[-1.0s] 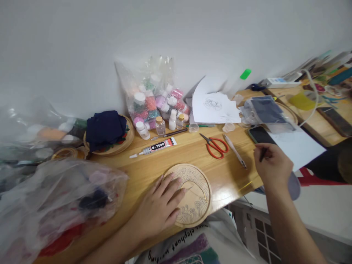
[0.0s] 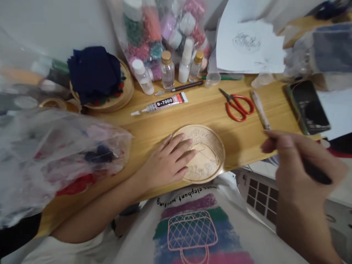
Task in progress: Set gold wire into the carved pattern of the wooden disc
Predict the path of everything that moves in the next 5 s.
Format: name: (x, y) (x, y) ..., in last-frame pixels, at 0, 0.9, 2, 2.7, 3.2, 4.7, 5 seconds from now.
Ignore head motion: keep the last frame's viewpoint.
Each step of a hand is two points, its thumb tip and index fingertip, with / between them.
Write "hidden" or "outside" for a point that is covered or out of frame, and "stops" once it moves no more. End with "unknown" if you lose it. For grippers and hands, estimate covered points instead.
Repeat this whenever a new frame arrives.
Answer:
black tweezers: (282, 131) (221, 158) (219, 161) (218, 160) (219, 159) (215, 165) (212, 165)
thin gold wire: (211, 151) (204, 146) stops
left hand: (188, 167)/(194, 154) (190, 190)/(195, 152) (191, 188)/(195, 153) stops

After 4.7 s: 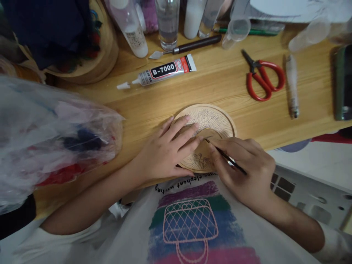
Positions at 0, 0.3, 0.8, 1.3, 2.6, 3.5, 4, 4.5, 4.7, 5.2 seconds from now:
black tweezers: (227, 157) (224, 157) (222, 158) (228, 156) (228, 151) stops
right hand: (212, 149)/(210, 149) (210, 147)/(209, 150) (207, 147)/(206, 149) (212, 151)/(209, 147) (212, 146)/(209, 146) (213, 144)/(208, 144) (212, 143)/(207, 144) (210, 143)/(205, 145) (210, 143)/(206, 145) (210, 142)/(207, 142)

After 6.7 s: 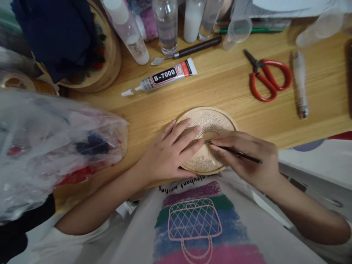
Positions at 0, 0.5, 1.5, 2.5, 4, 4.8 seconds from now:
black tweezers: (234, 152) (236, 143) (235, 147) (237, 145) stops
thin gold wire: (212, 133) (213, 146) (217, 148) (218, 146) stops
left hand: (197, 177)/(202, 141) (196, 176)/(203, 142) (189, 170)/(202, 141) stops
right hand: (216, 149)/(212, 147) (220, 148)/(212, 147) (218, 148)/(212, 146) (221, 148)/(214, 148) (220, 147)/(216, 146) (230, 147)/(217, 149)

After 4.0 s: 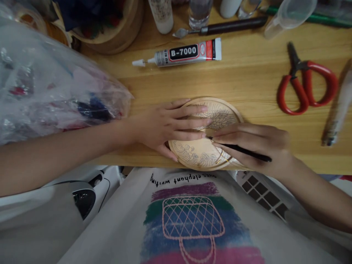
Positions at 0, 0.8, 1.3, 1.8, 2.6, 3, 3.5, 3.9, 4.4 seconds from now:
black tweezers: (240, 149) (240, 150) (245, 150) (247, 147) (250, 150) (252, 149) (252, 149) (251, 151) (251, 152)
left hand: (179, 162)/(204, 138) (180, 162)/(203, 140) (179, 162)/(205, 137) (179, 163)/(205, 138) (179, 162)/(204, 138) (179, 161)/(204, 138) (185, 161)/(202, 138) (188, 162)/(197, 136) (186, 163)/(197, 137)
right hand: (219, 148)/(214, 145) (230, 150)/(215, 148) (226, 146)/(215, 151) (228, 144)/(216, 148) (234, 147)/(218, 150) (234, 146)/(220, 149) (236, 148)/(221, 149) (239, 150)/(220, 150) (239, 151)/(222, 150)

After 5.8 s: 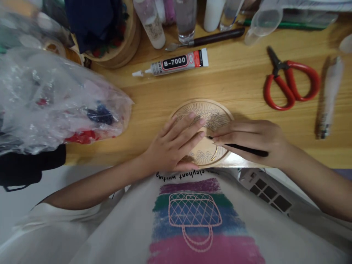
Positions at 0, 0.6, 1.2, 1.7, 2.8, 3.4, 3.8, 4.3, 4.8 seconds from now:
black tweezers: (239, 147) (241, 145) (241, 147) (239, 150) (239, 150) (243, 149) (284, 160) (234, 166) (226, 164)
left hand: (201, 173)/(204, 134) (202, 176)/(204, 134) (199, 172)/(203, 134) (195, 168)/(204, 133) (194, 165)/(206, 137) (194, 164)/(206, 138) (193, 164)/(206, 138) (187, 161)/(205, 140) (187, 162)/(205, 139)
right hand: (222, 147)/(214, 146) (222, 146)/(216, 147) (222, 148)/(216, 148) (221, 148)/(215, 148) (222, 149)/(215, 147) (221, 148)/(217, 146) (246, 141)/(247, 133) (226, 158)/(217, 147) (221, 155)/(210, 142)

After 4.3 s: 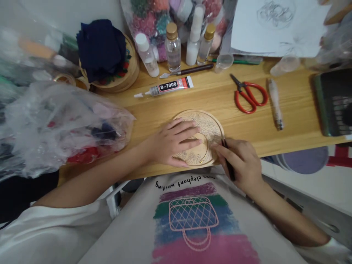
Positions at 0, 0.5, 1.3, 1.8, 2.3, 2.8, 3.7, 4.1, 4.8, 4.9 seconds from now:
black tweezers: (228, 159) (221, 159) (220, 159) (219, 160) stops
right hand: (220, 154)/(211, 146) (216, 152)/(205, 143) (211, 152)/(205, 144) (210, 153)/(205, 143) (210, 152)/(205, 144) (211, 153)/(204, 144) (210, 153)/(202, 144) (210, 154)/(201, 143) (209, 152)/(204, 144) (209, 152)/(204, 144)

